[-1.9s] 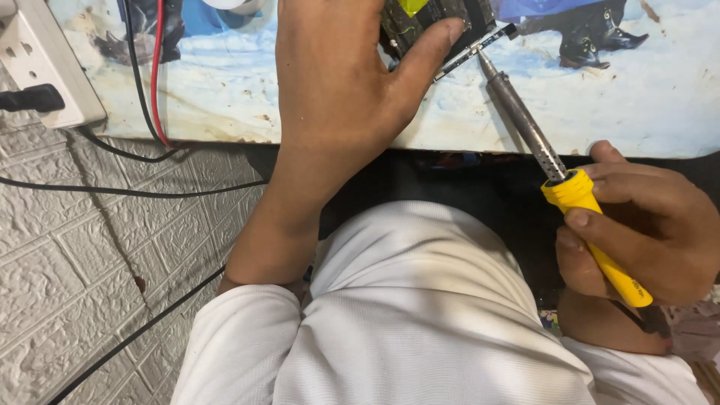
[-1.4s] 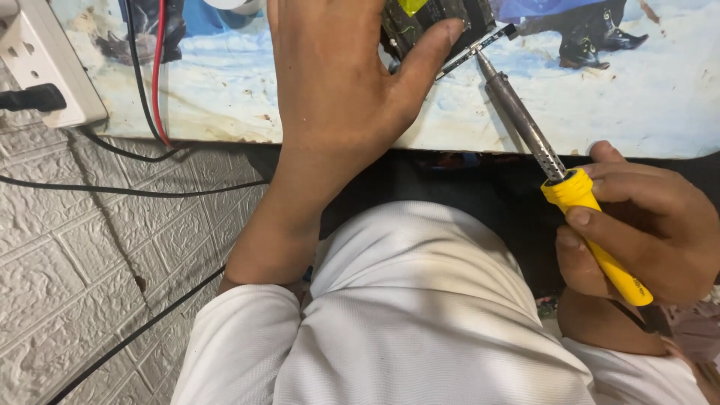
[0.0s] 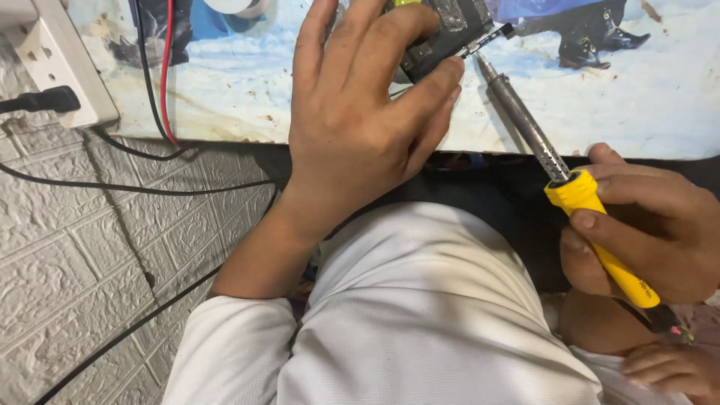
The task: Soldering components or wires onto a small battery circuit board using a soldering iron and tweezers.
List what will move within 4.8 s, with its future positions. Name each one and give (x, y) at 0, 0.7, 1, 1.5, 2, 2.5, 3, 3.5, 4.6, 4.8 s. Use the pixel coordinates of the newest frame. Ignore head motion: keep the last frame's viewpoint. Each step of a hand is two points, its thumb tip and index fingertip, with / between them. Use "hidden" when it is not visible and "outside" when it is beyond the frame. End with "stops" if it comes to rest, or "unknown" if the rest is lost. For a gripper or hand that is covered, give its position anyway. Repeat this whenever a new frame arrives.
yellow-handled soldering iron: (567, 186) (568, 189) (569, 190) (566, 191) (567, 191) (564, 188) (618, 180) (570, 193) stops
black phone battery with circuit board: (436, 21) (427, 35) (426, 34) (428, 35) stops
left hand: (451, 80)/(450, 68) (438, 80)/(441, 75) (438, 83)/(439, 76) (439, 81)/(441, 77) (439, 81)/(441, 78) (442, 80)/(442, 78) (441, 80)/(424, 53) (432, 78)/(422, 5) (434, 76)/(418, 16) (443, 79)/(422, 13)
right hand: (586, 224)/(596, 186) (571, 234)/(588, 209) (575, 231)/(595, 201) (574, 229)/(596, 204) (579, 233)/(595, 192) (580, 225)/(591, 195) (636, 213)/(573, 177) (580, 244)/(600, 208) (573, 235)/(589, 209) (574, 237)/(589, 211)

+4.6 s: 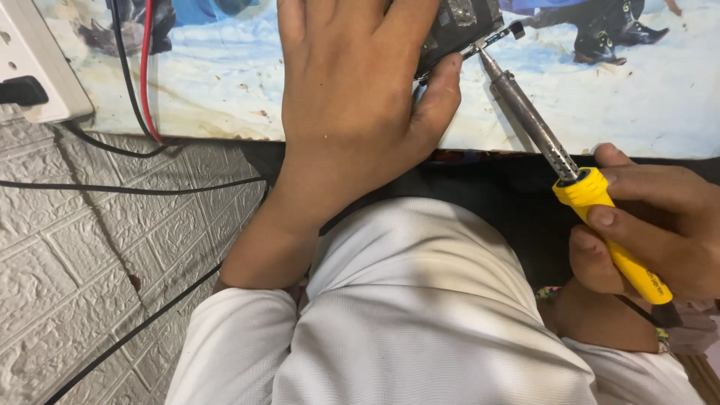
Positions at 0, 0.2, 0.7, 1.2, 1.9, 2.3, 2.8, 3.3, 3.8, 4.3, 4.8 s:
yellow-handled soldering iron: (576, 182) (577, 182) (579, 181) (608, 185) (584, 189) (588, 193) (585, 193) (593, 184) (593, 184) (587, 186) (584, 181)
black phone battery with circuit board: (450, 20) (452, 20) (450, 17) (441, 21) (429, 19) (421, 21) (422, 20) (424, 15) (422, 16) (424, 21) (425, 23)
left hand: (450, 63)/outside (460, 66)/outside (458, 71)/outside (441, 88)/outside (429, 65)/(413, 83) (428, 74)/(414, 81) (427, 68)/(417, 83) (417, 70)/(421, 77) (416, 69)/(419, 82) (414, 74)/(420, 83) (413, 72)/(424, 79)
right hand: (582, 230)/(600, 203) (583, 231)/(601, 206) (591, 225)/(606, 189) (616, 238)/(658, 211) (597, 232)/(617, 209) (606, 232)/(625, 215) (604, 223)/(618, 205) (609, 215)/(625, 193) (612, 215)/(623, 185) (602, 217)/(617, 211) (599, 215)/(617, 215)

